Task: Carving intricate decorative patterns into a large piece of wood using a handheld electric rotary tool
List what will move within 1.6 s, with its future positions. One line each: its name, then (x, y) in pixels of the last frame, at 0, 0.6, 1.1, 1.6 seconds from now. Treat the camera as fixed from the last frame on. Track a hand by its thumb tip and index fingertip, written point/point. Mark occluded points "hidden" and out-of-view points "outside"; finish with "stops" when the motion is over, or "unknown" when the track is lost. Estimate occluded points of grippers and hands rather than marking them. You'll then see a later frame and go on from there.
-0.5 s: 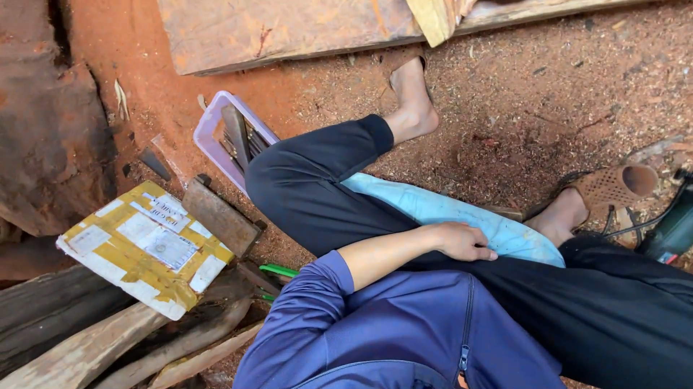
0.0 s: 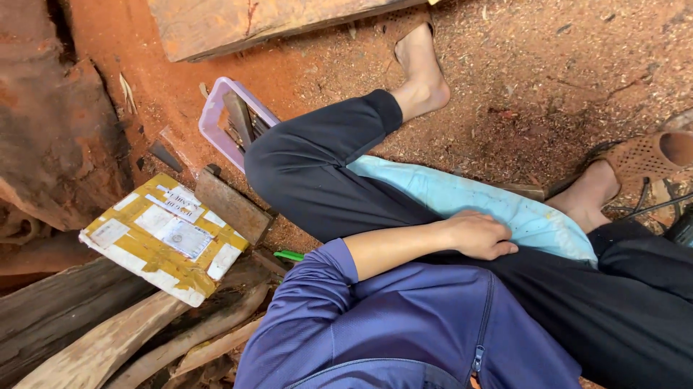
left hand: (517, 246)/(501, 248) (507, 308)/(516, 337) (554, 216)/(520, 236) (568, 296)/(576, 277)

